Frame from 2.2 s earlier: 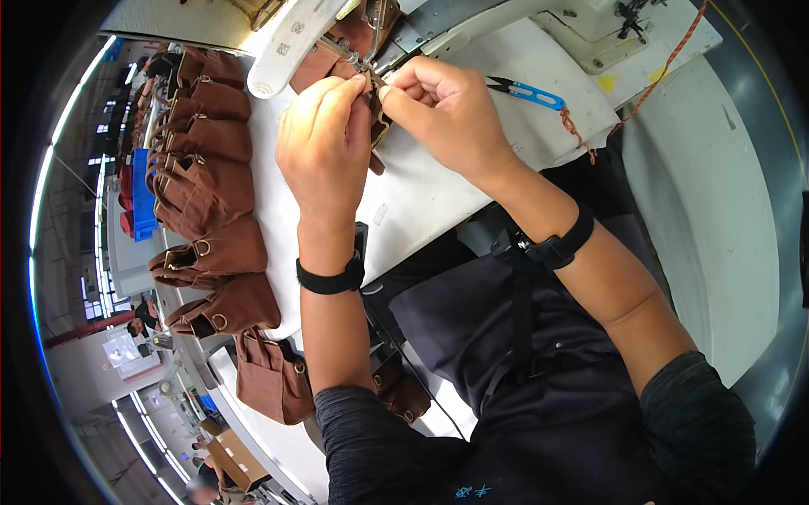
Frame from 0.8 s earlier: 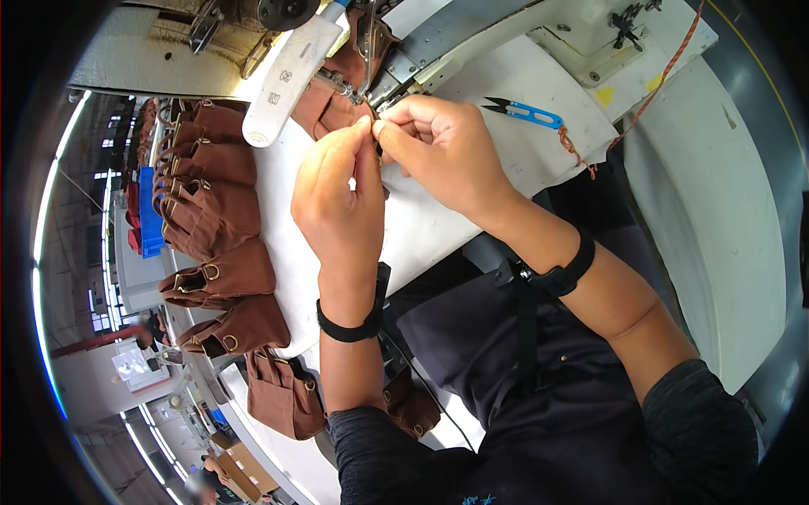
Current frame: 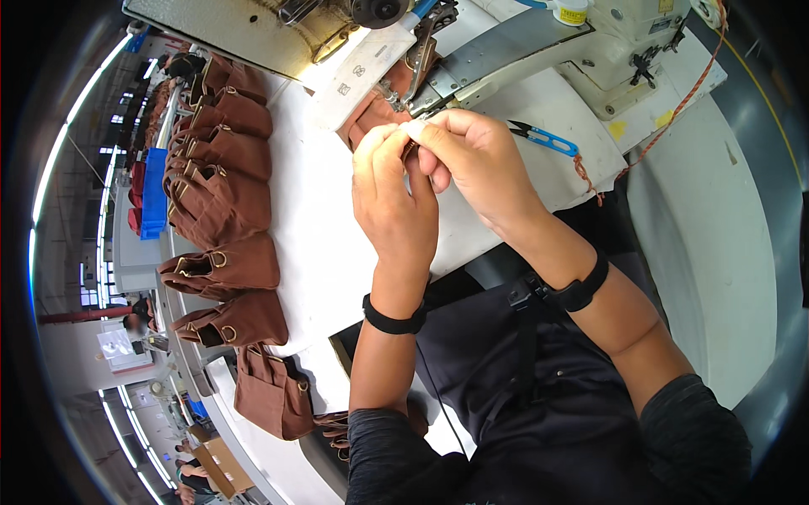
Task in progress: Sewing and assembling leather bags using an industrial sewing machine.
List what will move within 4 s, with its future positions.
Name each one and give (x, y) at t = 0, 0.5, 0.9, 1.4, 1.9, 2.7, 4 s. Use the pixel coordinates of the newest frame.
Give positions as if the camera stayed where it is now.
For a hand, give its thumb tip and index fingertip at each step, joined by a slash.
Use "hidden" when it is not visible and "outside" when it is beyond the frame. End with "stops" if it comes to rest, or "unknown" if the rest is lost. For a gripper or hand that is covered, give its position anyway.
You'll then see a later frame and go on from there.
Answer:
brown zippered handbag: (377, 114) (376, 117) (374, 113) (378, 106) (380, 95) (380, 95) (369, 102)
left hand: (415, 150)/(402, 128) (396, 148)/(394, 132) (396, 141)/(400, 127) (391, 136)/(395, 125) (366, 143)/(382, 125) (373, 146)/(393, 123) (391, 132)/(395, 125)
right hand: (414, 127)/(414, 150) (410, 125)/(411, 143) (414, 121)/(408, 139) (424, 120)/(400, 133) (407, 128)/(393, 144) (413, 131)/(394, 146) (402, 80)/(401, 102)

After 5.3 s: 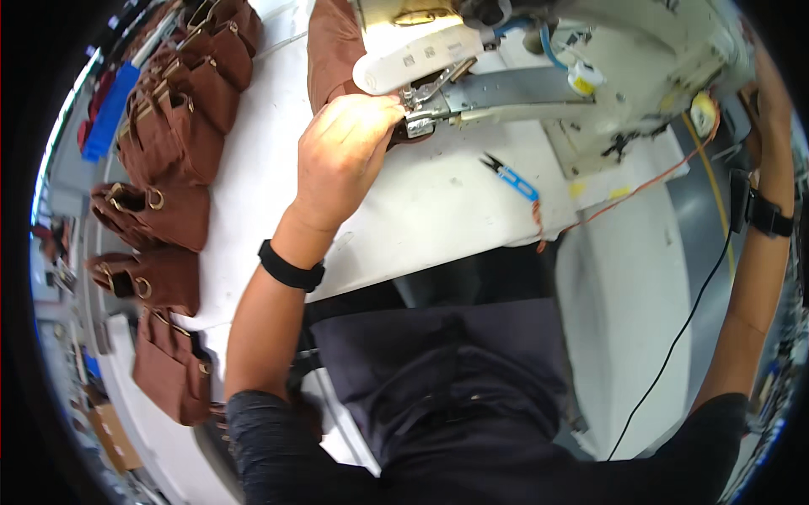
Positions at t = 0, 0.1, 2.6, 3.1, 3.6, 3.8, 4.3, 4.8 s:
brown zippered handbag: (336, 63) (336, 61) (344, 84) (338, 56) (337, 51) (366, 103) (353, 116) (332, 128)
left hand: (390, 120)/(397, 110) (391, 121)/(397, 113) (386, 117)/(395, 108) (405, 130)/(411, 121) (390, 144)/(391, 109) (360, 87)/(380, 58) (374, 96)/(380, 82) (311, 137)/(320, 116)

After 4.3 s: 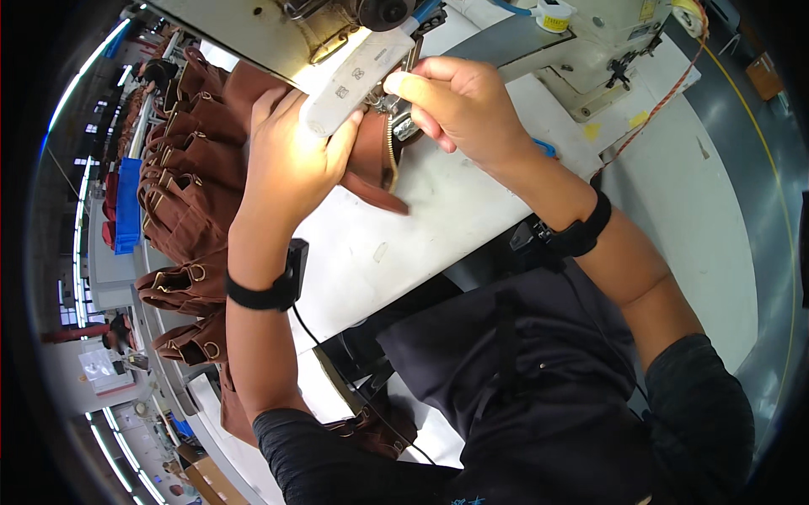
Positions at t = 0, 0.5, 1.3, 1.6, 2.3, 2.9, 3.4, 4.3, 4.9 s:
brown zippered handbag: (341, 141) (326, 160) (406, 259) (413, 260) (410, 258) (405, 256) (397, 253) (394, 232) (422, 253)
left hand: (352, 115)/(353, 100) (309, 176)/(311, 154) (330, 149)/(337, 137) (361, 133)/(367, 128) (370, 134)/(371, 125) (376, 138)/(378, 130) (379, 127)/(374, 119) (453, 312)/(455, 275) (480, 322)/(466, 293)
right hand: (395, 85)/(390, 104) (390, 91)/(393, 116) (410, 141)/(390, 153) (400, 149)/(396, 153) (399, 147)/(406, 163) (411, 151)/(399, 155) (417, 155)/(402, 155) (469, 226)/(472, 248) (470, 247)/(479, 260)

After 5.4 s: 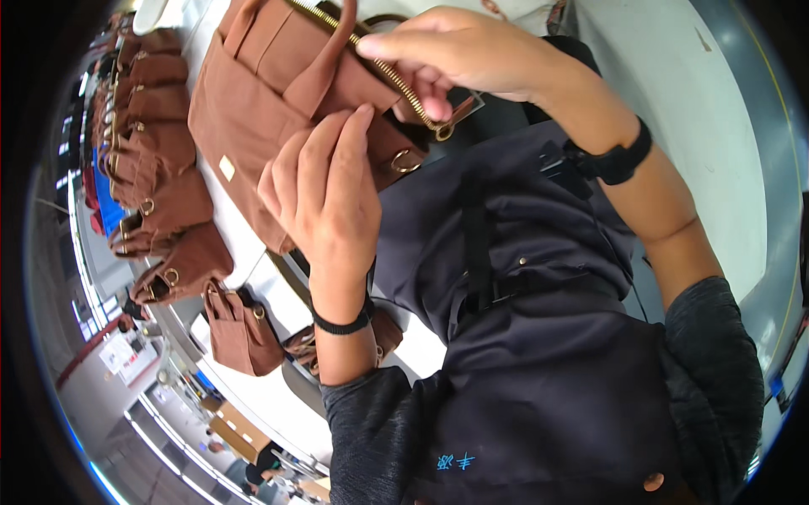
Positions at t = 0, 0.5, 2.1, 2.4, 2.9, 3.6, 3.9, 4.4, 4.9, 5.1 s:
left hand: (354, 144)/(362, 110) (387, 141)/(365, 107) (359, 126)/(359, 113) (361, 125)/(365, 103) (366, 112)/(365, 105) (368, 118)/(367, 109) (368, 119)/(367, 110) (371, 115)/(368, 104) (365, 126)/(366, 112) (365, 129)/(364, 112)
right hand: (361, 59)/(393, 94) (364, 84)/(370, 108) (370, 83)/(386, 124) (378, 83)/(394, 117) (377, 87)/(387, 111) (403, 19)/(424, 16) outside outside (382, 93)/(394, 120) (373, 96)/(395, 125)

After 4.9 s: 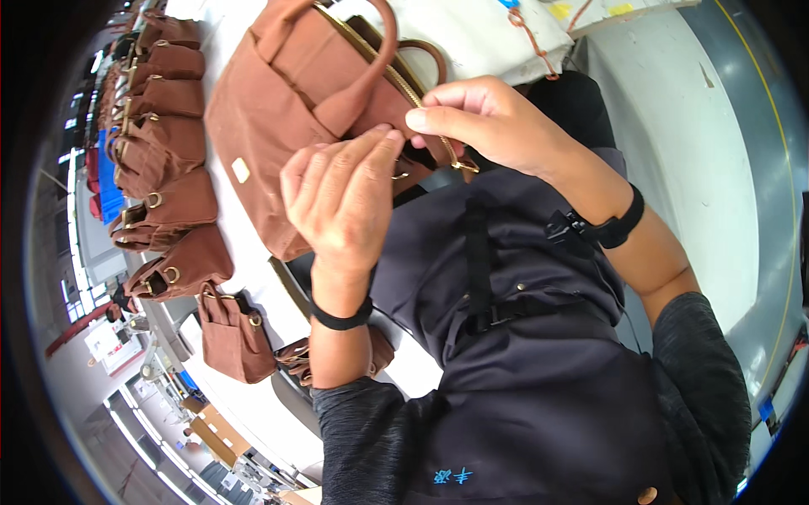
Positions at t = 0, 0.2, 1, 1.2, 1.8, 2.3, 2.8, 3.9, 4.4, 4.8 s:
brown zippered handbag: (316, 120) (308, 114) (314, 117) (297, 82) (286, 80) (292, 67) (283, 60) (238, 55) (270, 69) (271, 67)
left hand: (388, 149)/(391, 137) (387, 153)/(390, 137) (277, 155)/(242, 155) (317, 143)/(293, 114) (391, 137)/(338, 65) (386, 129)/(341, 70) (363, 98)/(323, 45) (323, 36)/(306, 2) (367, 85)/(323, 39) (333, 77)/(329, 63)
right hand: (408, 120)/(415, 146) (399, 122)/(415, 152) (391, 124)/(405, 163) (399, 114)/(403, 153) (413, 124)/(408, 160) (412, 131)/(409, 176) (389, 112)/(396, 156) (352, 41)/(354, 76) (329, 44)/(348, 73) (326, 41)/(339, 73)

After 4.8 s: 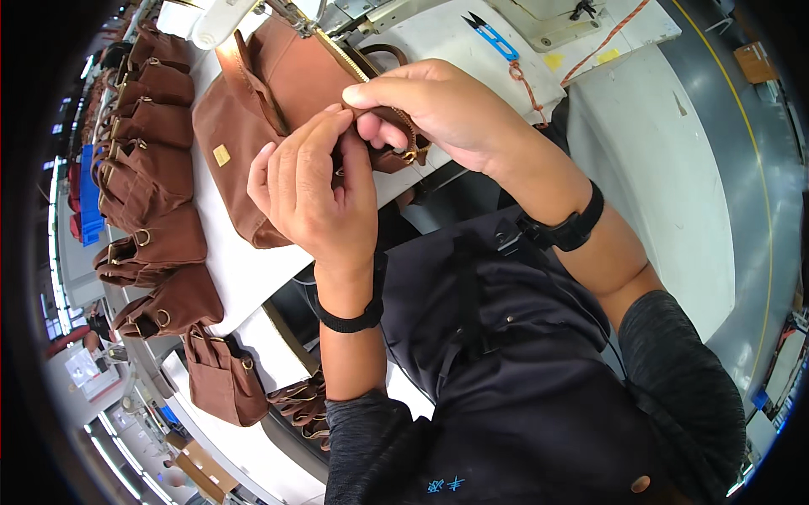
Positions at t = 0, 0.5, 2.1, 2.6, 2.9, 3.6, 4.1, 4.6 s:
brown zippered handbag: (284, 114) (274, 111) (254, 112) (242, 106) (234, 104) (223, 102) stops
left hand: (345, 129)/(346, 116) (342, 130)/(348, 120) (339, 135)/(331, 59) (332, 108)/(324, 63) (322, 95)/(313, 60) (305, 84)/(307, 56) (297, 68)/(299, 49) (307, 59)/(303, 48)
right hand: (344, 92)/(355, 127) (355, 100)/(367, 133) (354, 87)/(356, 127) (340, 63)/(339, 98) (326, 52)/(326, 85) (329, 47)/(318, 75) (330, 48)/(320, 76) (352, 56)/(342, 61)

